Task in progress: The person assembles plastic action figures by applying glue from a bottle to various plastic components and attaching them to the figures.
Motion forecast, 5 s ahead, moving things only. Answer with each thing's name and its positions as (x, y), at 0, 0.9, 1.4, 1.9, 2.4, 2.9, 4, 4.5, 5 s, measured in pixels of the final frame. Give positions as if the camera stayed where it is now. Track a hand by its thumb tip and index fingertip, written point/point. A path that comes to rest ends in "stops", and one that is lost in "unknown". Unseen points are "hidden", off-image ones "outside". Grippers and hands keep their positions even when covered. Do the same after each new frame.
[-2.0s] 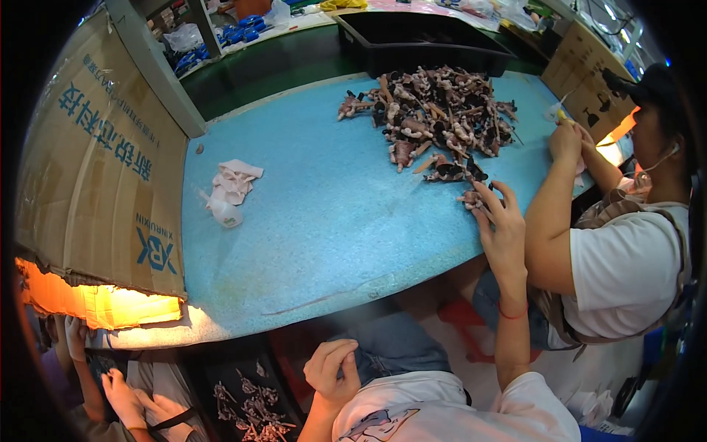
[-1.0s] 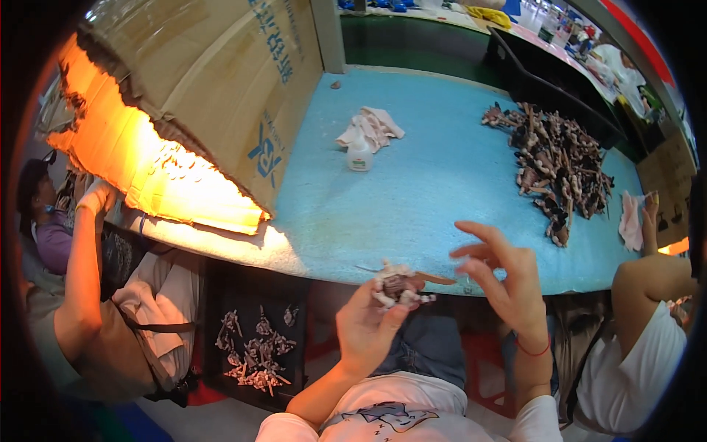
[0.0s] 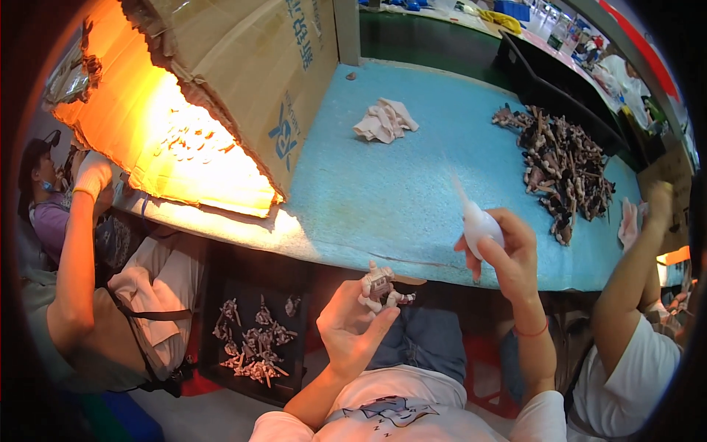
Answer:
brown and white action figure with sword: (379, 290) (405, 289) (403, 295) (403, 295) (403, 296) (403, 298) (403, 307) stops
white glue bottle with long nozzle: (482, 230) (539, 317) (522, 347) (515, 350) (511, 352) (515, 349) (525, 332) (525, 339) (523, 349)
left hand: (394, 311)/(379, 285) (418, 307)/(399, 269) (407, 303)/(393, 276) (405, 303)/(393, 278) (404, 303)/(392, 279) (407, 305)/(393, 279) (392, 307)/(394, 285) (391, 306)/(398, 284) (408, 316)/(394, 289)
right hand: (476, 241)/(469, 227) (533, 339)/(535, 294) (490, 379)/(519, 329) (488, 383)/(515, 325) (474, 379)/(507, 336) (480, 378)/(510, 335) (520, 358)/(521, 314) (507, 370)/(519, 324) (497, 381)/(514, 336)

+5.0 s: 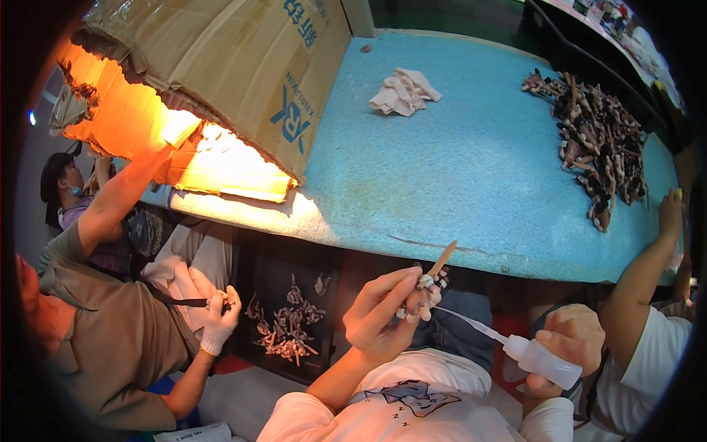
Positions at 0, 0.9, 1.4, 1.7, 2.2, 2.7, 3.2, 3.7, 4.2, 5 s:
white glue bottle with long nozzle: (542, 361) (549, 351) (548, 353) (546, 352) (548, 352) (546, 353) (545, 354) (522, 363) (524, 366) (530, 362)
right hand: (510, 393)/(538, 342) (514, 389)/(544, 334) (510, 388)/(538, 340) (508, 385)/(536, 337) (513, 383)/(541, 335) (509, 383)/(539, 337) (507, 387)/(537, 338) (486, 393)/(517, 350) (490, 396)/(519, 354) (497, 389)/(525, 348)

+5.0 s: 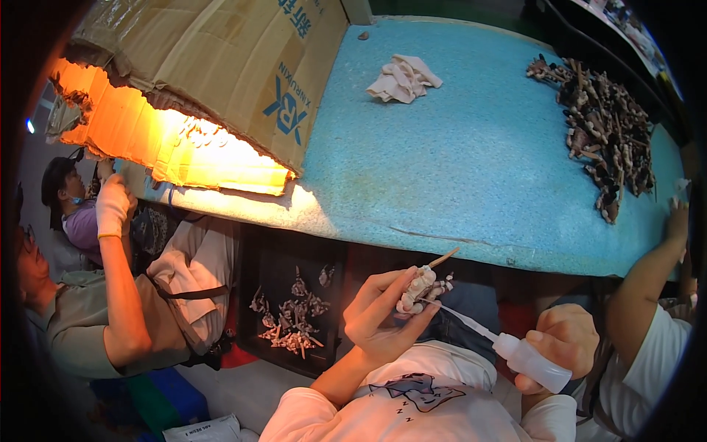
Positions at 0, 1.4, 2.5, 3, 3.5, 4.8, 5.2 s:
brown and white action figure with sword: (420, 290) (416, 289) (367, 282) (326, 296) (287, 319) (399, 278) (424, 262)
white glue bottle with long nozzle: (531, 362) (523, 357) (439, 104) (418, 100) stops
left hand: (433, 303)/(412, 271) (429, 304)/(408, 270) (382, 300)/(365, 272) (343, 313)/(326, 288) (299, 329)/(284, 311) (406, 298)/(389, 262) (417, 271)/(414, 247)
right hand: (497, 388)/(528, 346) (484, 383)/(518, 341) (438, 119)/(441, 99) (343, 204)/(316, 197) (235, 108)/(248, 96) (455, 274)/(444, 259) (465, 272)/(455, 256)

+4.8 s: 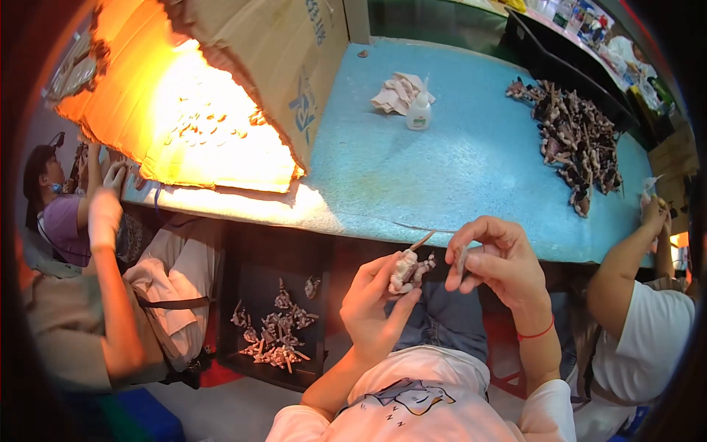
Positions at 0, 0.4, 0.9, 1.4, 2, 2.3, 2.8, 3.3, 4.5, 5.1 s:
brown and white action figure with sword: (408, 272) (429, 255) (436, 258) (441, 259) (446, 257) (449, 258) (454, 261) (471, 271) (473, 277) (465, 271)
small gray plastic component: (461, 260) (465, 259) (456, 260) (457, 262) (463, 263) (464, 267) (466, 271) (476, 287) stops
left hand: (414, 291)/(398, 256) (421, 266)/(423, 240) (419, 269)/(428, 242) (422, 272)/(431, 245) (436, 283)/(438, 240) (444, 279)/(440, 236) (449, 281)/(448, 241) (459, 296)/(470, 252) (455, 301)/(477, 261) (450, 298)/(471, 255)
right hand: (467, 258)/(455, 246) (472, 258)/(460, 246) (464, 262)/(461, 246) (463, 263)/(464, 247) (462, 270)/(474, 246) (461, 273)/(477, 249) (465, 278)/(479, 255) (490, 288)/(487, 247) (488, 288)/(478, 236) (497, 281)/(503, 216)

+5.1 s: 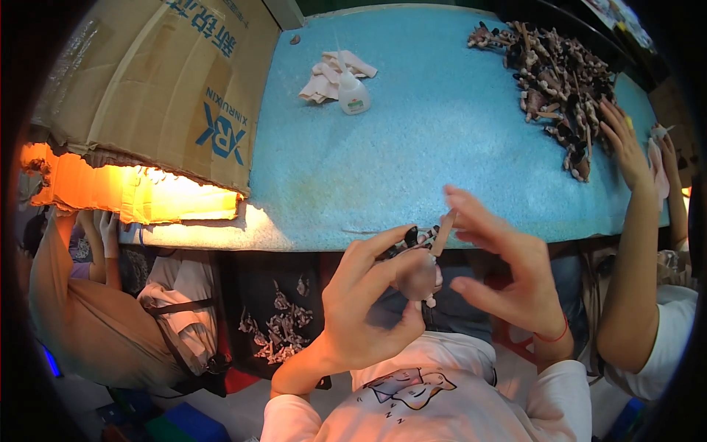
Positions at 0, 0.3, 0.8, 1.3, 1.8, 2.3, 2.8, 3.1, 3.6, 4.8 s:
brown and white action figure with sword: (419, 273) (420, 277) (409, 275) (418, 276) (417, 284) (422, 291) (423, 292) (425, 289) (429, 289) (433, 303)
small gray plastic component: (430, 295) (428, 295) (415, 291) hidden hidden hidden hidden hidden hidden hidden
left hand: (408, 303)/(421, 255) (400, 303)/(416, 256) (405, 300)/(409, 249) (376, 278)/(424, 257) (357, 252)/(431, 274) (362, 277)/(422, 269) (375, 257)/(439, 278) (374, 255)/(442, 275) (375, 268)/(435, 269) (433, 340)/(443, 274)
right hand: (460, 282)/(453, 204) (451, 303)/(464, 203) (428, 290)/(422, 217) (436, 294)/(442, 220) (428, 299)/(443, 244) (428, 310)/(441, 258) (430, 303)/(450, 245) (437, 299)/(455, 241) (434, 310)/(454, 250) (463, 326)/(479, 266)

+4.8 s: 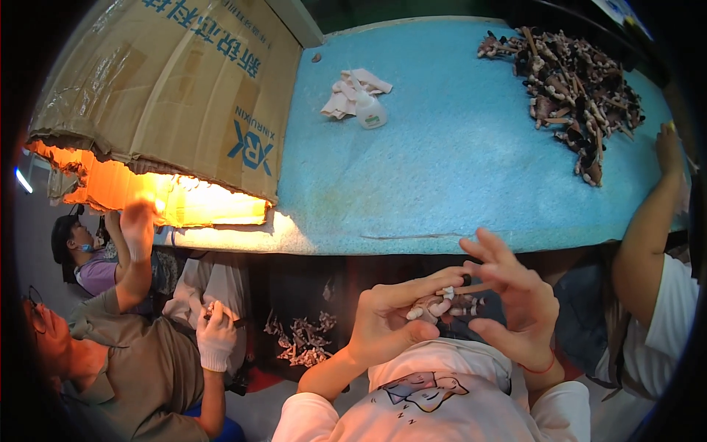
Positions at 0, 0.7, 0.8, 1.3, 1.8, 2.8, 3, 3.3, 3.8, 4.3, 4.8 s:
brown and white action figure with sword: (441, 305) (431, 298) (431, 298) (431, 300) (430, 298) (446, 302) (447, 305) (448, 299) (447, 288) (428, 300) (423, 300)
small gray plastic component: hidden (428, 317) (428, 317) (428, 319) (426, 314) (420, 299) (419, 301) (420, 293) (421, 286) (423, 314) (424, 313)
left hand: (438, 339)/(451, 279) (427, 314)/(437, 265) (428, 314)/(433, 268) (428, 316)/(437, 267) (428, 313)/(435, 263) (401, 295)/(456, 272) (394, 299)/(456, 281) (399, 281)/(465, 266) (398, 282)/(459, 257) (431, 312)/(437, 266) (425, 317)/(428, 267)
right hand: (470, 328)/(481, 271) (447, 321)/(451, 240) (447, 322)/(455, 239) (444, 322)/(480, 234) (440, 317)/(485, 232) (452, 330)/(492, 256) (452, 330)/(482, 262) (459, 324)/(488, 246) (467, 311)/(494, 232) (458, 320)/(473, 231) (441, 316)/(419, 259)

